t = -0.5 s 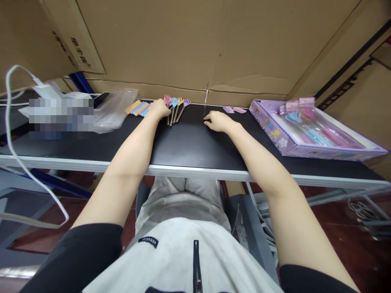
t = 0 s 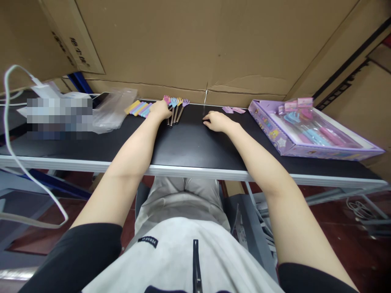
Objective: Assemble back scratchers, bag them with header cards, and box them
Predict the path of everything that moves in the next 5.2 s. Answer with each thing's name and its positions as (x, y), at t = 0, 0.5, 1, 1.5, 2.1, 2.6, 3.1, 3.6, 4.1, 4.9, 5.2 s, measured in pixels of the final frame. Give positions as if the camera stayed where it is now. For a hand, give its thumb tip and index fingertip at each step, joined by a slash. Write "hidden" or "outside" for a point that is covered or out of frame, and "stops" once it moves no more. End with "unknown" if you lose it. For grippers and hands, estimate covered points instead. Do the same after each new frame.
pink claw on telescopic metal shaft: (167, 104) (196, 101) (201, 111) (204, 112) (204, 113) (204, 113) (204, 113) (205, 113) (209, 109) (208, 107) (210, 105)
pink handle sleeve: (154, 112) (154, 112) (154, 112) (154, 112) (154, 112) (154, 112) (157, 107) (166, 101) (176, 105) (171, 104) (173, 103)
left hand: (168, 116)/(165, 108) (187, 110)/(186, 108) (197, 113)/(196, 112) (155, 107)/(152, 104) (158, 109)/(150, 106) unknown
right hand: (205, 122)/(202, 120) (203, 117)/(198, 102) (203, 114)/(199, 114) (204, 115)/(201, 114) (204, 115)/(201, 115) (204, 115)/(201, 115) (204, 115)/(201, 115) (205, 115)/(201, 114) (208, 112)/(204, 111) (208, 109)/(203, 109) (209, 108)/(204, 109)

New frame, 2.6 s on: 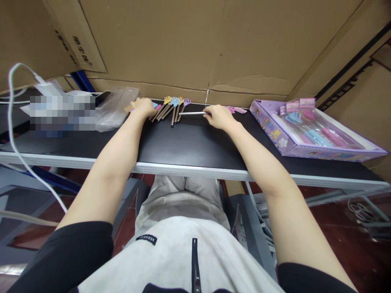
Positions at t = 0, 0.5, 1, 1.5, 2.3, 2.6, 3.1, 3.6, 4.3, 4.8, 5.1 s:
pink claw on telescopic metal shaft: (205, 112) (205, 112) (206, 112) (211, 109) (210, 106) (211, 105) (212, 105) (213, 104) (213, 106) (213, 106) (210, 109)
pink handle sleeve: (156, 109) (159, 106) (168, 100) (178, 104) (174, 103) (175, 102) (176, 102) (178, 100) (192, 104) (194, 105) (195, 109)
right hand: (206, 115)/(202, 114) (205, 115)/(202, 115) (206, 115)/(203, 114) (209, 112)/(206, 111) (209, 108)/(205, 109) (210, 108)/(205, 109) (211, 108)/(207, 109) (211, 106)/(206, 108) (207, 108)/(203, 112) stops

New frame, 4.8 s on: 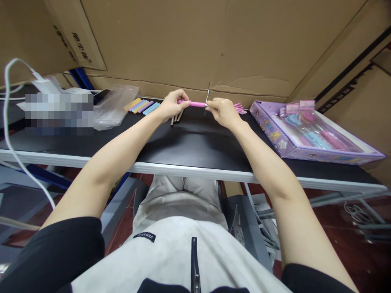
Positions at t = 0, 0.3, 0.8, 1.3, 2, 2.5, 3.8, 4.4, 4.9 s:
pink claw on telescopic metal shaft: (213, 106) (210, 109) (206, 113) (205, 114) (206, 114) (206, 113) (213, 116) (204, 100) (211, 99)
pink handle sleeve: (194, 104) (195, 109) (200, 125) (204, 125) (203, 124) (204, 124) (196, 119) (181, 104) (187, 108)
left hand: (188, 106)/(186, 102) (191, 110)/(188, 108) (199, 122)/(197, 123) (188, 112)/(188, 115) (182, 116)/(182, 111) (183, 116)/(182, 111) (196, 120)/(195, 121) (186, 104)/(184, 108) (193, 107)/(187, 112)
right hand: (205, 107)/(202, 110) (204, 108)/(202, 111) (207, 117)/(199, 117) (208, 117)/(200, 113) (211, 123)/(205, 112) (214, 123)/(205, 112) (205, 118)/(201, 117) (206, 96)/(211, 93) (208, 93)/(211, 99)

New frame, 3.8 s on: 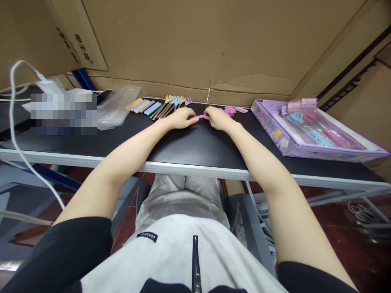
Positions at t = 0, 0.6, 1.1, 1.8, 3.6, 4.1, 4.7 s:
pink claw on telescopic metal shaft: (214, 115) (205, 99) (212, 98) (224, 91) (214, 89) (221, 83) (215, 92)
pink handle sleeve: (197, 118) (183, 104) (188, 107) (158, 98) (178, 97) (174, 94) (190, 112)
left hand: (198, 119)/(196, 120) (187, 103)/(185, 107) (194, 106)/(188, 111) (165, 96)/(163, 100) (191, 97)/(188, 99) (182, 91)/(179, 94) (200, 106)/(197, 111)
right hand: (206, 117)/(202, 116) (207, 95)/(212, 93) (209, 92)/(212, 98) (256, 76)/(245, 90) (222, 77)/(217, 88) (238, 77)/(232, 81) (225, 79)/(216, 90)

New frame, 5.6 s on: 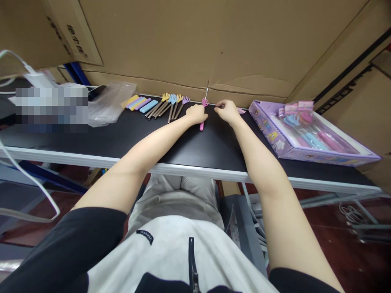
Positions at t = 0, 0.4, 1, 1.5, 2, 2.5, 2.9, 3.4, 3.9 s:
clear narrow plastic bag: hidden hidden hidden hidden hidden hidden (109, 105) (133, 66) (172, 95)
left hand: (205, 115)/(201, 112) (198, 104)/(194, 103) (177, 110)/(178, 108) (178, 110)/(178, 108) (176, 107)/(177, 106) unknown
right hand: (215, 109)/(213, 106) (213, 114)/(215, 107) (208, 116)/(208, 113) (208, 117)/(208, 114) (209, 117)/(208, 114) (209, 117)/(207, 115) (209, 117)/(208, 115) (208, 115)/(206, 106) (180, 126)/(175, 98)

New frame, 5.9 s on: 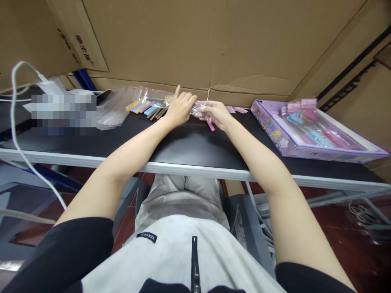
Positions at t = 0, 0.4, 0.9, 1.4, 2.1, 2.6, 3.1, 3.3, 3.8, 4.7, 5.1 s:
pink claw on telescopic metal shaft: (203, 112) (203, 112) (203, 112) (202, 111) (198, 111) (203, 102) (203, 108) (201, 110) (200, 111) (168, 113) (171, 111)
pink handle sleeve: (210, 125) (210, 125) (210, 125) (210, 123) (212, 118) (222, 105) (226, 107) (224, 108) (223, 110) (197, 114) (197, 111)
clear narrow plastic bag: (168, 101) (166, 110) (165, 109) (163, 107) (163, 106) (161, 106) (159, 105) (160, 106) (160, 106) (170, 112) (171, 111)
left hand: (191, 108)/(199, 100) (191, 117)/(198, 111) (186, 113)/(190, 113) (174, 112)/(177, 111) (174, 113)/(177, 112) (171, 112)/(174, 111) (170, 112)/(172, 110) (172, 112)/(174, 109) (174, 112)/(175, 108) (189, 117)/(194, 116) (184, 114)/(188, 113)
right hand: (198, 111)/(196, 104) (196, 113)/(200, 112) (198, 110)/(201, 113) (204, 120)/(208, 119) (212, 119)/(212, 120) (220, 107)/(222, 105) (218, 111)/(226, 109) (217, 111)/(224, 110) (217, 114)/(223, 112) (195, 116)/(197, 113) (199, 116)/(204, 113)

